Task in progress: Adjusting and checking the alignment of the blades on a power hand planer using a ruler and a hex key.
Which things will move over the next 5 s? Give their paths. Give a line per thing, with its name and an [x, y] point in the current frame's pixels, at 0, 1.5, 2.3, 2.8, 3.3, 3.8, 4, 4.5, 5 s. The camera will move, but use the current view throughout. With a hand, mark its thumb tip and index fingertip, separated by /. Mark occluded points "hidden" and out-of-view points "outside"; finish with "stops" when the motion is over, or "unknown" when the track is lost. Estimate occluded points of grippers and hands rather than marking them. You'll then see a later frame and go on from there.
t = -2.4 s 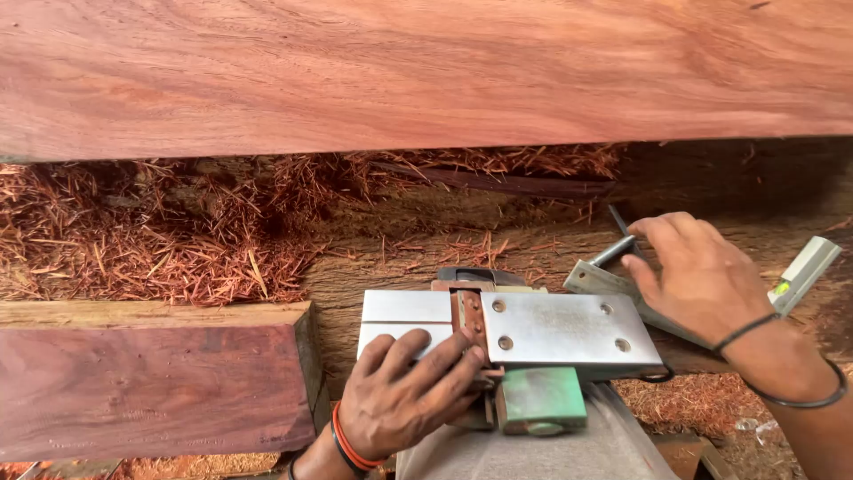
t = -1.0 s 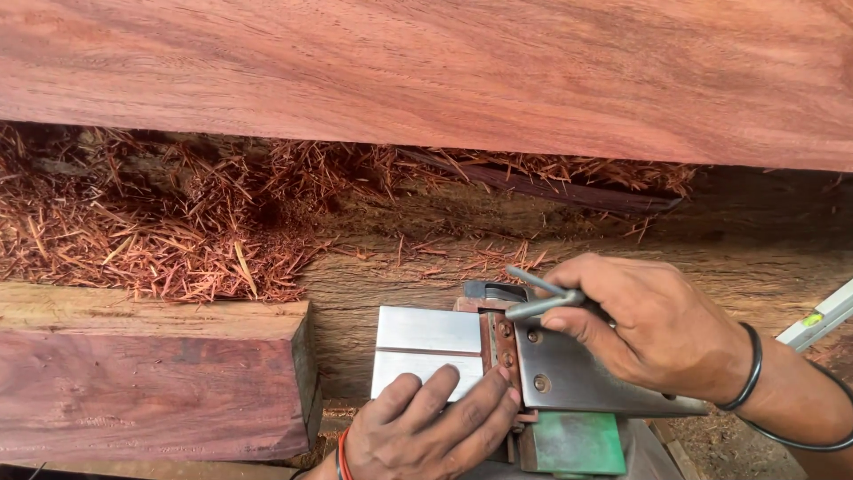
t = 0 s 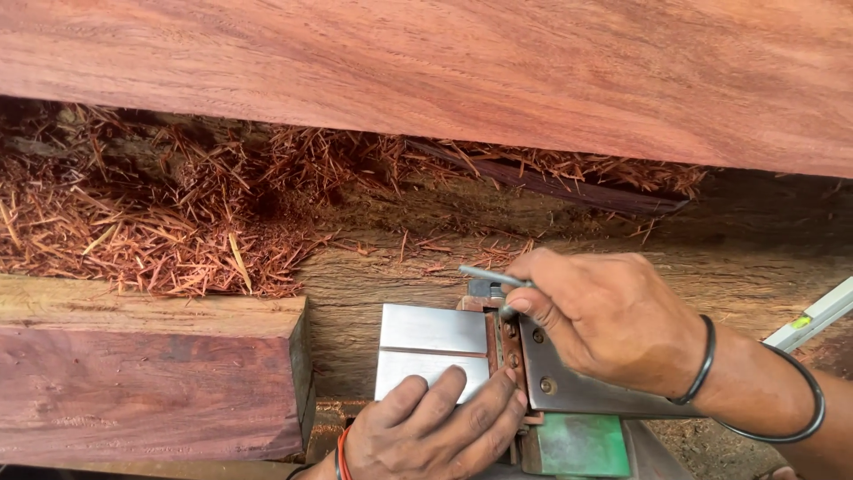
green power hand planer: [536, 383] [534, 380] [534, 378] [540, 400] [550, 396] [556, 395] [548, 394] stops
metal T-handle hex wrench: [517, 293] [512, 291] [511, 289] [693, 236] stops
steel try square ruler with level: [800, 329] [800, 329] [800, 329] [800, 329] [670, 316] outside [733, 387] [574, 365] [563, 360]
left hand: [504, 417]/[513, 390] [502, 414]/[509, 388] [498, 418]/[513, 385] [487, 430]/[516, 399] [490, 424]/[489, 413] [494, 416]/[506, 403] [486, 412]/[503, 401] [484, 409]/[490, 393] [490, 407]/[499, 394]
right hand: [513, 300]/[516, 287] [511, 300]/[514, 289] [515, 298]/[525, 282] [708, 248]/[736, 204] [654, 317]/[685, 291] [782, 338]/[765, 335] [716, 356]/[729, 303] [587, 300]/[583, 262] [582, 295]/[575, 258]

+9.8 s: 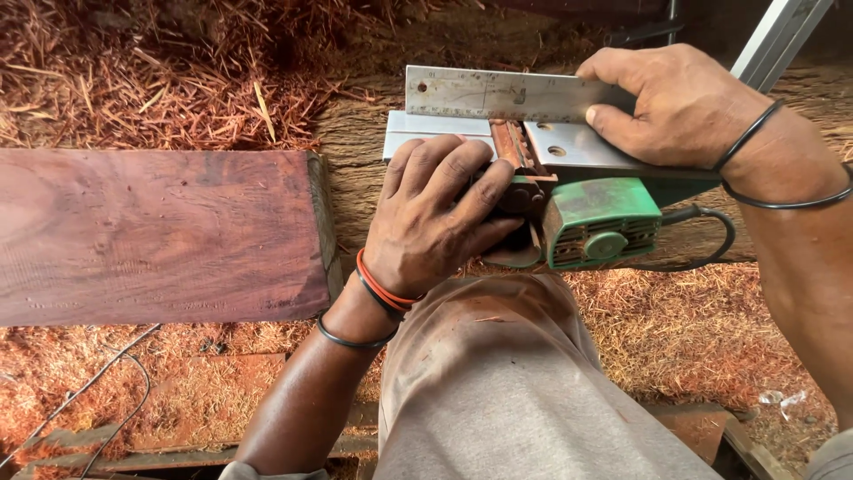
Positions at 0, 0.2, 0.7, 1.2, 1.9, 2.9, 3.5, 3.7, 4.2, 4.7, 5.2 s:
green power hand planer: [554, 173] [557, 170] [564, 170] [564, 169] [578, 169] [578, 157] [555, 148] [553, 145] [542, 133] stops
metal T-handle hex wrench: [661, 28] [661, 28] [661, 28] [661, 28] [661, 28] [661, 28] [701, 44] [642, 33] [574, 105] [556, 92] [556, 98]
steel try square ruler with level: [561, 99] [560, 98] [561, 104] [568, 94] [703, 109] [831, 78] stops
left hand: [515, 219]/[510, 159] [513, 222]/[514, 158] [515, 224]/[516, 163] [514, 220]/[518, 161] [523, 221]/[524, 166] [526, 216]/[531, 151] [503, 194]/[521, 151] [498, 195]/[522, 151] [494, 185]/[514, 144] stops
right hand: [591, 114]/[582, 83] [591, 114]/[582, 81] [592, 116]/[587, 87] [601, 108]/[595, 81] [772, 131]/[745, 67] [600, 80]/[602, 76] [698, 14]/[687, 30] outside/[595, 47] [546, 116]/[550, 127] [533, 106]/[533, 102] [536, 112]/[534, 112]

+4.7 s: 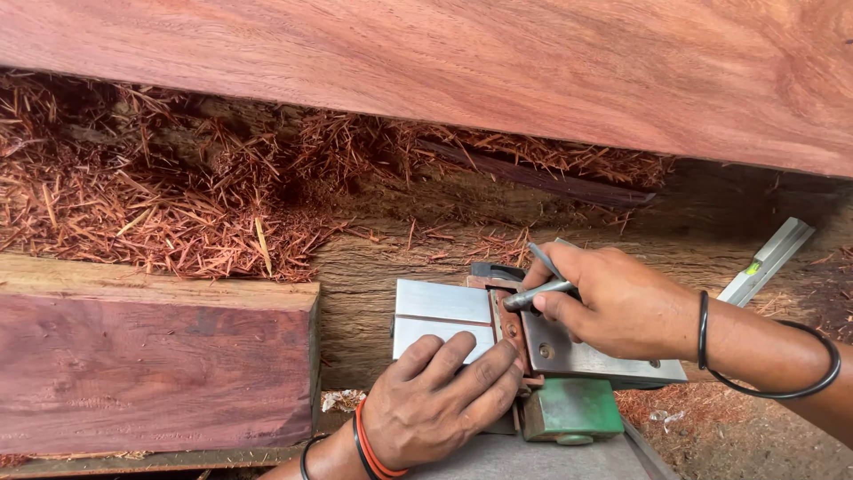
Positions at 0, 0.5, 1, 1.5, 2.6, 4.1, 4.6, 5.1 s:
metal T-handle hex wrench: [550, 289] [549, 290] [547, 290] [548, 289] [572, 298] [567, 301] [571, 323] [569, 326]
right hand: [530, 302]/[527, 283] [531, 305]/[526, 288] [536, 307]/[527, 287] [536, 308]/[528, 290] [556, 316]/[547, 302] [551, 314]/[540, 302] [554, 340]/[548, 330] [543, 346]/[537, 330]

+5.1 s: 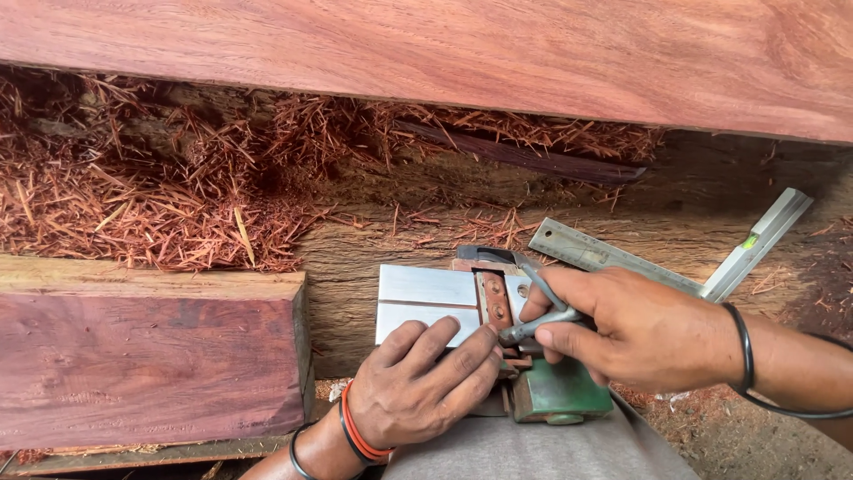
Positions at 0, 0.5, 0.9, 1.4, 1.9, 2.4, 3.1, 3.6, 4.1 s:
metal T-handle hex wrench: [552, 317] [552, 318] [555, 320] [650, 193] [652, 172] stops
steel try square ruler with level: [630, 265] [630, 265] [630, 265] [630, 265] [632, 260] [693, 265] [538, 272] [539, 261] [540, 263]
left hand: [477, 377]/[492, 352] [476, 378]/[493, 351] [478, 376]/[493, 351] [480, 386]/[494, 355] [489, 384]/[505, 338] [480, 379]/[486, 356] [469, 379]/[479, 350] stops
right hand: [533, 337]/[528, 321] [539, 338]/[529, 325] [542, 340]/[529, 324] [632, 198]/[644, 188] [635, 273]/[663, 238] [695, 286]/[693, 254] [554, 264]/[555, 222] [558, 255]/[558, 218] [558, 257]/[558, 219]

